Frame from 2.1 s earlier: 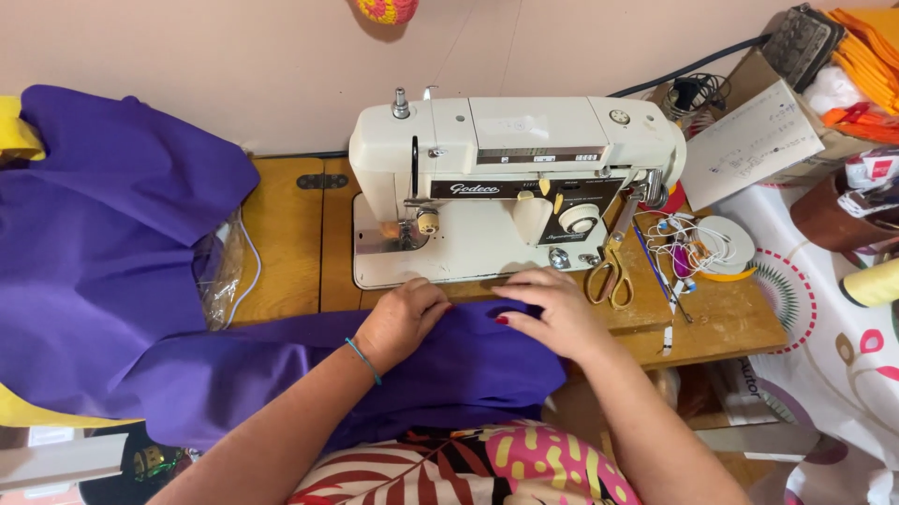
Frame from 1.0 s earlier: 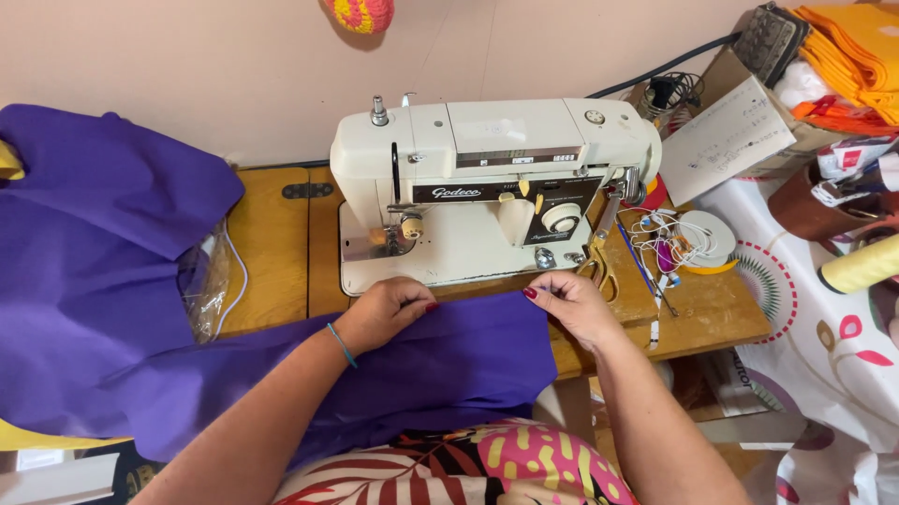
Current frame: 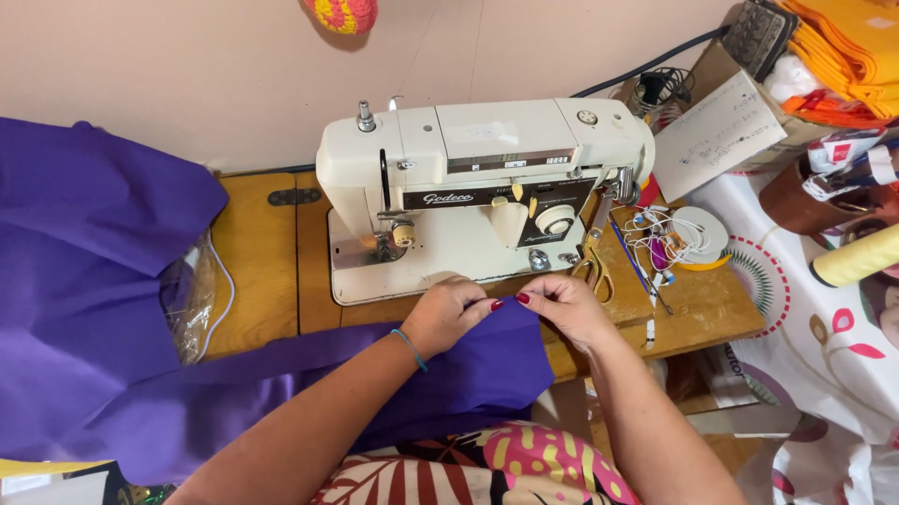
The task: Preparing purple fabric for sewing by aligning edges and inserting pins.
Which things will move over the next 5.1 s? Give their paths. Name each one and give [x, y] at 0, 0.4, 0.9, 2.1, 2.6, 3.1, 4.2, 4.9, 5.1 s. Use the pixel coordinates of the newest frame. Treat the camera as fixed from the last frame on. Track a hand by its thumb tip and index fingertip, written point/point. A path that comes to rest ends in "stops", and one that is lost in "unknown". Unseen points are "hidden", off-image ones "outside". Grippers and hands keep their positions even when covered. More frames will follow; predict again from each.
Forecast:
purple fabric piece: [400, 386] [396, 381] [354, 347] [343, 341] [334, 344] [389, 370] [399, 378] stops
small sewing pin: hidden hidden hidden hidden outside [382, 65] [502, 314] stops
left hand: [495, 298]/[483, 309] [487, 312]/[481, 318] [485, 320]/[472, 327] [480, 324]/[483, 325] [477, 327]/[478, 332] [479, 319]/[479, 323] [480, 318]/[485, 319] [480, 318]/[486, 308] [479, 317]/[484, 317]
right hand: [515, 297]/[514, 296] [508, 296]/[506, 291] [495, 269]/[493, 267] outside outside [402, 52]/[390, 55] [505, 315]/[505, 311] [499, 310]/[503, 303] [502, 310]/[511, 301]

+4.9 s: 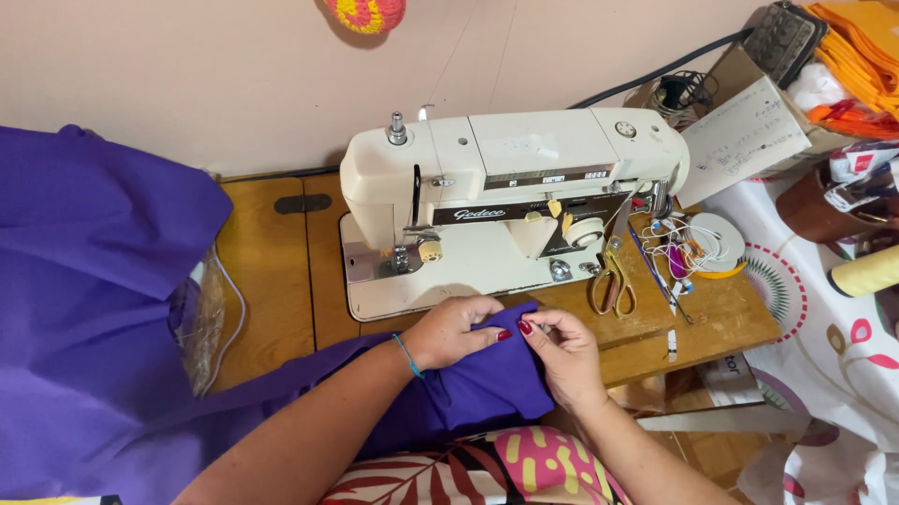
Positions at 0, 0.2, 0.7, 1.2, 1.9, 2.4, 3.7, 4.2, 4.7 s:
purple fabric piece: [421, 396] [421, 397] [421, 396] [419, 388] [426, 406] [432, 407] [409, 389] [400, 388] [408, 377]
small sewing pin: [518, 324] [519, 323] [520, 330] [533, 310] [596, 316] [594, 319] [512, 292] hidden hidden
left hand: [503, 331]/[508, 319] [503, 330]/[508, 330] [501, 333]/[509, 332] [459, 324]/[451, 321] [407, 315]/[386, 344] [409, 336]/[351, 365] [382, 345]/[376, 345] [382, 347]/[377, 342] [387, 349]/[363, 364]
right hand: [523, 322]/[527, 315] [526, 322]/[535, 313] [526, 330]/[528, 318] [562, 302]/[575, 279] [625, 305]/[629, 279] [624, 307]/[637, 280] [539, 280]/[546, 275] [540, 277]/[528, 272] [434, 59]/[417, 60]

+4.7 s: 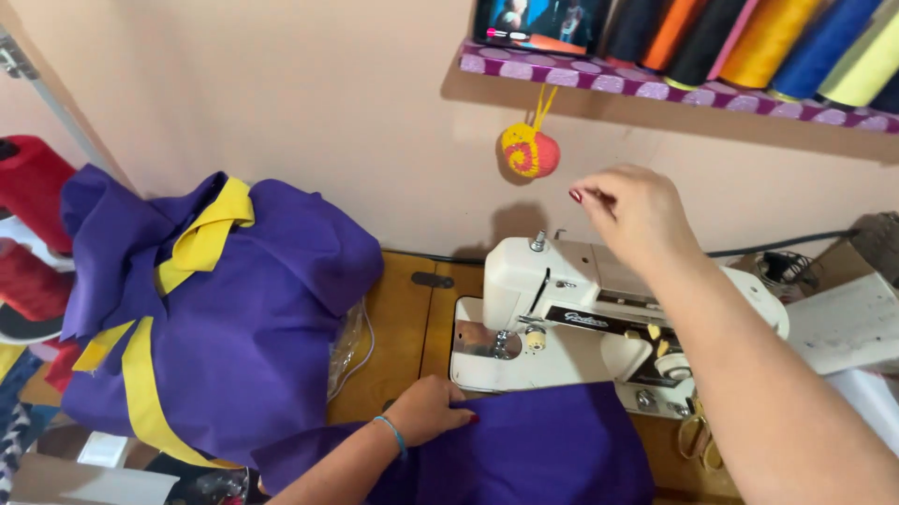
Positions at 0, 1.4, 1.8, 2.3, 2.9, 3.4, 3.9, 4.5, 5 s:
purple fabric piece: [485, 452] [469, 472] [471, 480] [476, 474] [475, 480] [476, 477] [479, 476] [513, 486] [518, 494]
small sewing pin: hidden [498, 363] [503, 416] [491, 417] [488, 424] [491, 423] [455, 426] [543, 422] hidden
left hand: [473, 419]/[449, 425] [473, 420]/[467, 416] [474, 420]/[471, 417] [469, 420]/[466, 416] [469, 426]/[477, 423] [470, 427]/[483, 424] [442, 426]/[444, 421] [463, 438]/[461, 427] [399, 467]/[413, 428]
right hand: [583, 203]/[571, 202] [522, 336]/[510, 336] [511, 410]/[505, 410] [499, 417]/[499, 416] [495, 426]/[497, 420] [503, 415]/[499, 397] [564, 385]/[559, 381] [585, 398]/[583, 392] [514, 402]/[528, 416]

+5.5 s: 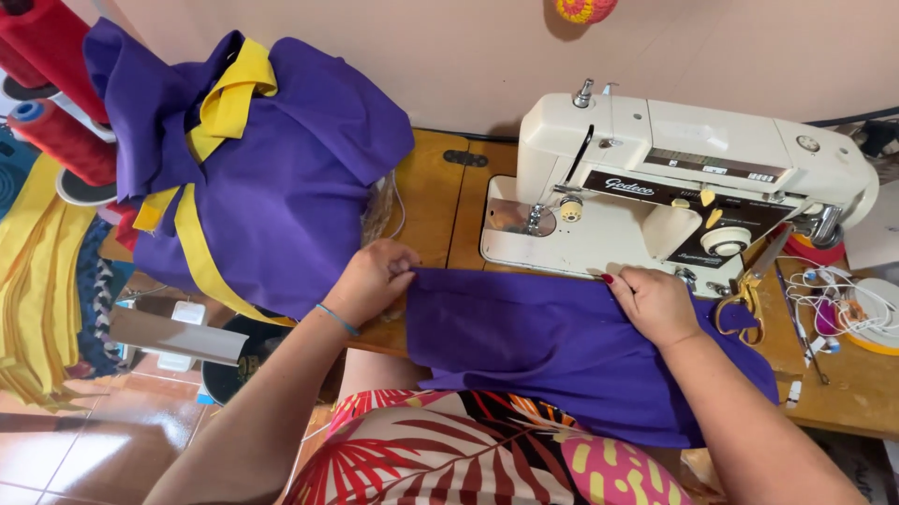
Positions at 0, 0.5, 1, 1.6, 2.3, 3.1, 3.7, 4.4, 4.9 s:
purple fabric piece: [569, 351] [570, 348] [567, 341] [555, 345] [530, 345] [521, 359] [553, 351] [592, 385] [606, 386]
small sewing pin: hidden hidden hidden [592, 293] [546, 305] [515, 326] hidden hidden hidden
left hand: [413, 278]/[417, 258] [423, 283]/[438, 267] [421, 257]/[432, 236] [386, 268]/[403, 267] [315, 299]/[321, 296] [312, 345]/[311, 337] [325, 363]/[321, 371] [599, 351]/[618, 352] [607, 359]/[620, 352]
right hand: [610, 273]/[628, 292] [572, 299]/[572, 284] [577, 300]/[571, 288] [694, 299]/[691, 283] [692, 309]/[732, 291] [664, 313]/[690, 318] [677, 285]/[693, 304] [641, 339]/[637, 312] [643, 342]/[640, 317]

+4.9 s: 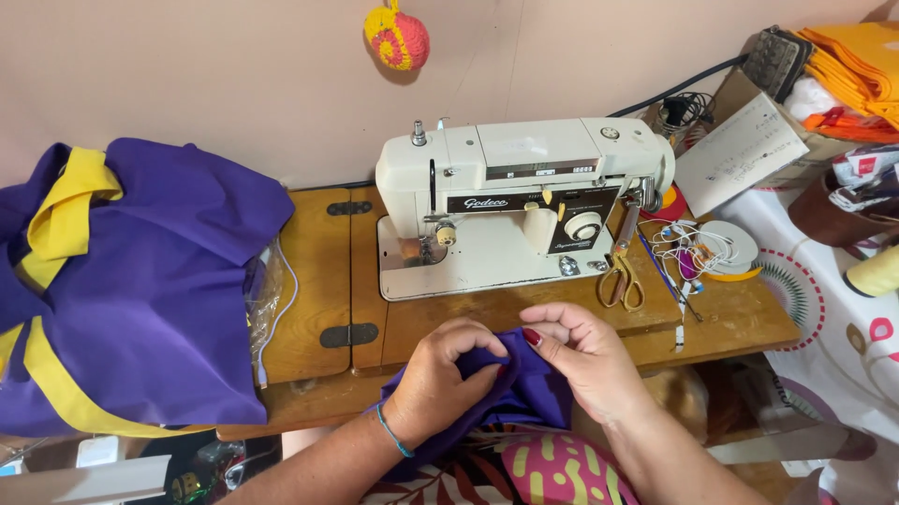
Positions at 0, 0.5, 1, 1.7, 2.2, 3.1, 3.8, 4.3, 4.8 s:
purple fabric piece: [506, 390] [508, 388] [507, 387] [508, 389] [508, 389] [502, 392] [496, 394] [480, 390] [481, 389]
left hand: [496, 365]/[503, 356] [492, 359]/[501, 338] [490, 358]/[501, 337] [490, 361]/[506, 340] [491, 359]/[503, 338] [503, 357]/[499, 338] [497, 355]/[495, 333] [480, 324]/[470, 344] [497, 338]/[492, 347]
right hand: [530, 338]/[523, 316] [527, 337]/[522, 319] [526, 336]/[521, 317] [524, 337]/[521, 313] [525, 335]/[523, 313] [521, 338]/[519, 315] [516, 349]/[518, 315] stops

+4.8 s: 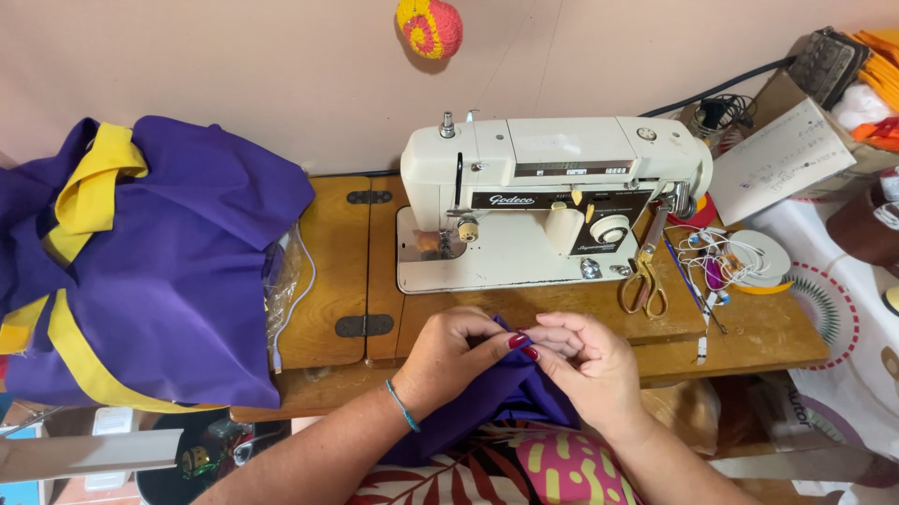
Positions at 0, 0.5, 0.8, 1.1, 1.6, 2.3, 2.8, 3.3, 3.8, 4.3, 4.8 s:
left hand: [518, 339]/[513, 348] [516, 342]/[510, 350] [514, 340]/[509, 352] [516, 344]/[507, 348] [513, 337]/[499, 347] [503, 329]/[488, 338] [509, 330]/[492, 332] [504, 330]/[490, 337] [502, 330]/[489, 338] [502, 326]/[485, 334] [502, 325]/[483, 333]
right hand: [531, 355]/[539, 320] [537, 353]/[542, 323] [541, 350]/[543, 320] [541, 350]/[544, 319] [537, 350]/[542, 323] [535, 361]/[533, 318] [530, 354]/[528, 309] stops

